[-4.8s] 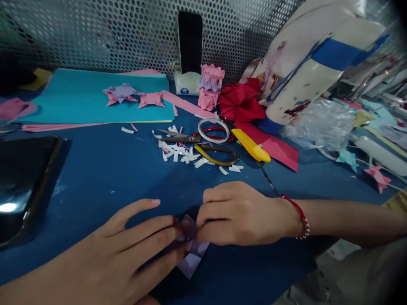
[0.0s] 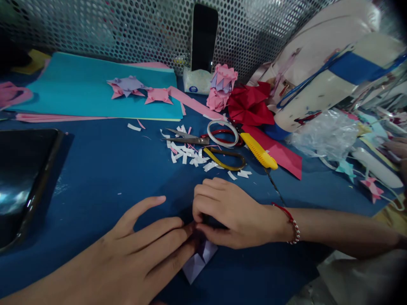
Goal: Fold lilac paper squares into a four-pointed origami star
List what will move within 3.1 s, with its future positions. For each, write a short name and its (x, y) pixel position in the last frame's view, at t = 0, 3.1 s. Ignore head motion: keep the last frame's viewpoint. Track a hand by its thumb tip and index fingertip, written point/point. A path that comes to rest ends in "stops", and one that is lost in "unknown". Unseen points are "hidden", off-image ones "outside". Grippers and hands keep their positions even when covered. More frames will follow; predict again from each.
left hand: (189, 304)/(198, 247) outside/(197, 248)
right hand: (194, 222)/(199, 226) (190, 227)/(209, 212)

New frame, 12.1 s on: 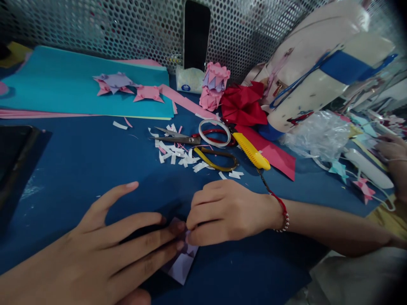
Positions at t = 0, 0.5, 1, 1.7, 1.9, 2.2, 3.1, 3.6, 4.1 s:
folded lilac paper square: (180, 251) (179, 251) (179, 250) (167, 251) (166, 256) (167, 256) (165, 258) (166, 246) (168, 252)
right hand: (182, 241)/(189, 238) (183, 264)/(200, 242) (183, 258)/(216, 250) (175, 267)/(175, 256) (177, 262)/(179, 249) (176, 264)/(175, 240) (178, 252)/(174, 233) (180, 229)/(177, 221) (175, 228)/(176, 231)

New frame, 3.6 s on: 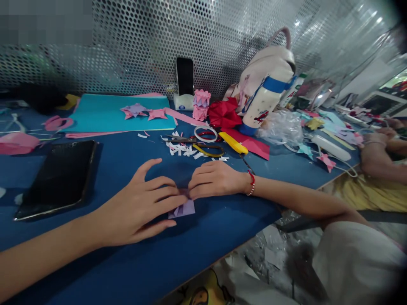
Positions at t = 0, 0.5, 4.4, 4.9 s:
left hand: (172, 213)/(186, 204) (172, 236)/(183, 211) unknown
right hand: (189, 196)/(187, 195) (185, 197)/(187, 201) (183, 220)/(201, 213) (182, 208)/(190, 203)

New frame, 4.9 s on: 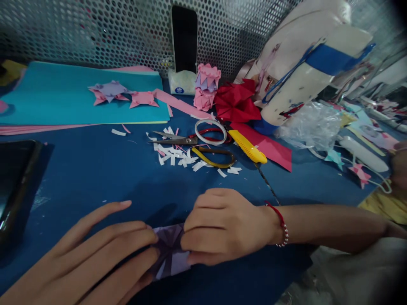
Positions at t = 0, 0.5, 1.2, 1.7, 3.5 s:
folded lilac paper square: (170, 251) (172, 246) (171, 241) (170, 237) (175, 240)
right hand: (173, 261)/(186, 244) (166, 281)/(172, 241) (181, 235)/(171, 233) (181, 230)/(177, 232) (176, 255)/(174, 258)

